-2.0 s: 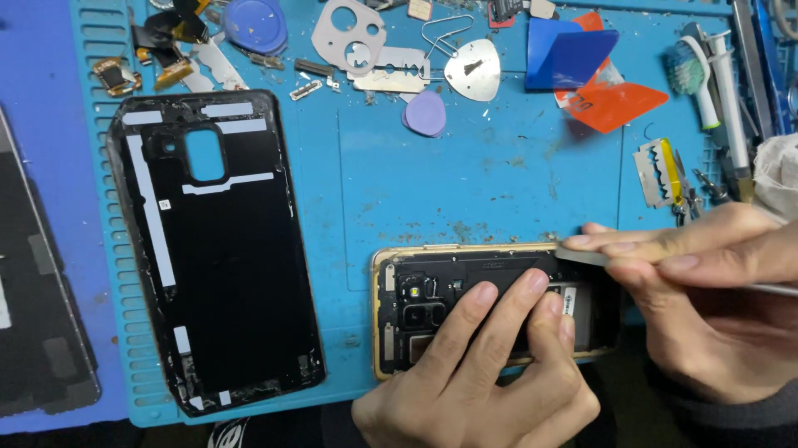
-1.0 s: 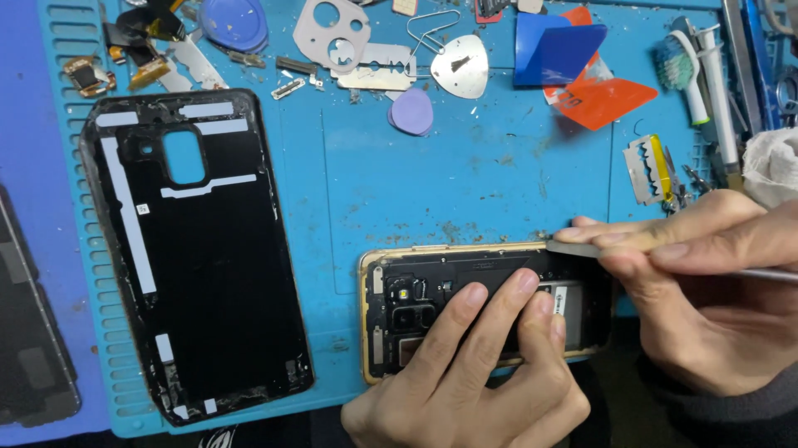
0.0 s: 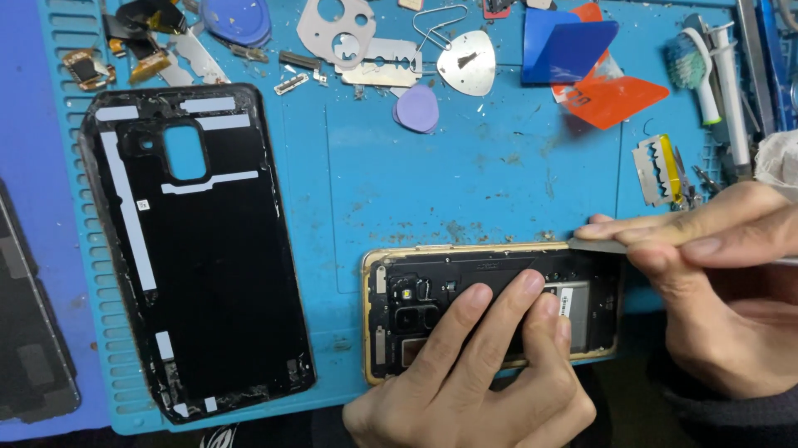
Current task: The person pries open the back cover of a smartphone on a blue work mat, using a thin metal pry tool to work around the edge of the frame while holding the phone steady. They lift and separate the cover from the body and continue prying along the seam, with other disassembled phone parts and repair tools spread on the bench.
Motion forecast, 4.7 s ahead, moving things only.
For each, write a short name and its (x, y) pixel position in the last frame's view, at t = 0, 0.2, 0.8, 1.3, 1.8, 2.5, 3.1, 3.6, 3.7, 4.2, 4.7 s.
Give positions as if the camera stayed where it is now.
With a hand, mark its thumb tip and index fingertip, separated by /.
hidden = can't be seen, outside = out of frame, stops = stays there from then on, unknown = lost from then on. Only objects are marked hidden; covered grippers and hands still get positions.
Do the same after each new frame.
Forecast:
thin metal pry tool: (603, 246) (615, 258) (583, 252) (561, 260) (561, 258) (566, 264) (558, 261) (543, 257) (556, 263) (556, 262) (596, 255)
left hand: (549, 320)/(551, 347) (554, 326)/(556, 349) (546, 322)/(550, 351) (551, 314)/(547, 343) (552, 315)/(551, 345) (563, 321)/(553, 349) (545, 315)/(539, 348) (537, 318)/(536, 347) (550, 326)/(540, 350) (550, 323)/(543, 350) (545, 313)/(537, 356)
right hand: (647, 248)/(689, 252) (667, 260)/(693, 244) (626, 256)/(657, 255) (600, 276)/(661, 249) (606, 269)/(644, 259) (602, 264)/(600, 282) (593, 266)/(595, 276) (578, 271)/(630, 258) (595, 264)/(596, 273) (592, 257)/(586, 268) (655, 254)/(624, 255)

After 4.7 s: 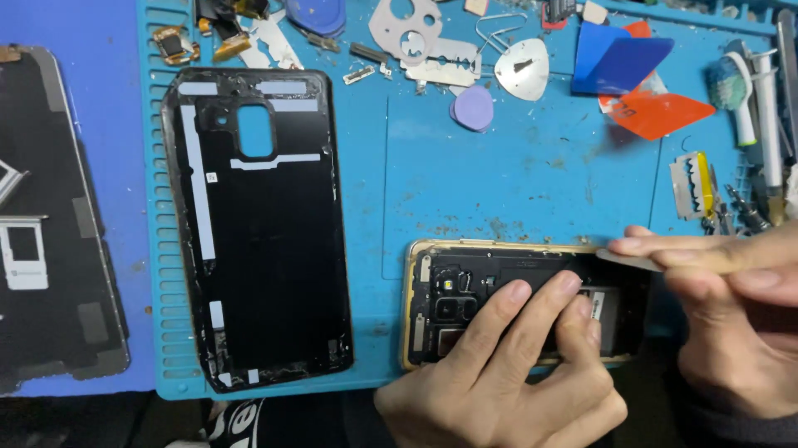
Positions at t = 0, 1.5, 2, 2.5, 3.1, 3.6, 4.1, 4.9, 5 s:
thin metal pry tool: (633, 261) (579, 254) (581, 259) (582, 255) (586, 260) (592, 261) (584, 256) (697, 251) (694, 255)
left hand: (588, 310)/(580, 350) (574, 307)/(569, 344) (581, 310)/(573, 346) (577, 302)/(568, 345) (595, 326)/(584, 344) (591, 314)/(583, 345) (596, 324)/(588, 343) (566, 333)/(586, 308) (546, 336)/(574, 296)
right hand: (694, 264)/(662, 263) (616, 261)/(625, 280) (618, 259)/(606, 276) (620, 261)/(638, 275) (621, 253)/(611, 271) (633, 261)/(662, 272) (617, 257)/(620, 280) (754, 269)/(791, 269) (755, 280)/(794, 270)

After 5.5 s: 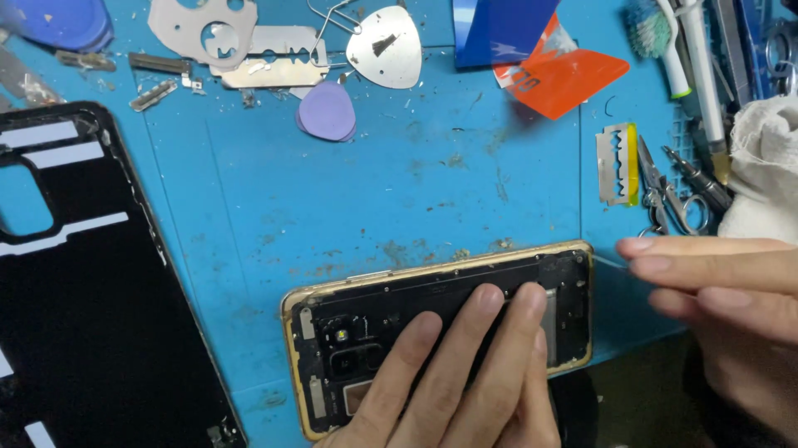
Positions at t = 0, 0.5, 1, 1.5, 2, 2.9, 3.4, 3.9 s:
thin metal pry tool: (611, 263) (604, 260) (573, 262) (588, 259) (588, 256) (532, 253) (529, 264) (487, 274)
left hand: (523, 350)/(529, 343) (520, 364)/(531, 332) (519, 343)/(521, 356) (525, 364)/(516, 341) (534, 361)/(507, 371) (520, 363)/(503, 363) (535, 373)/(505, 371) (533, 384)/(506, 372)
right hand: (713, 295)/(698, 261) (670, 304)/(688, 286) (669, 296)/(613, 278) (687, 283)/(631, 267) (682, 282)/(627, 274) (619, 302)/(558, 271) (610, 311)/(616, 308) (569, 315)/(562, 326)

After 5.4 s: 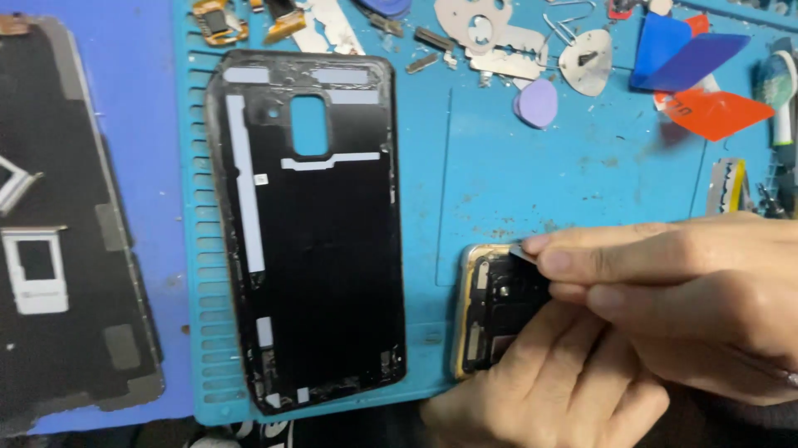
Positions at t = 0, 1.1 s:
thin metal pry tool: (525, 255) (597, 256)
left hand: (660, 323)/(647, 312) (651, 336)/(626, 340)
right hand: (609, 312)/(598, 315) (664, 275)/(669, 290)

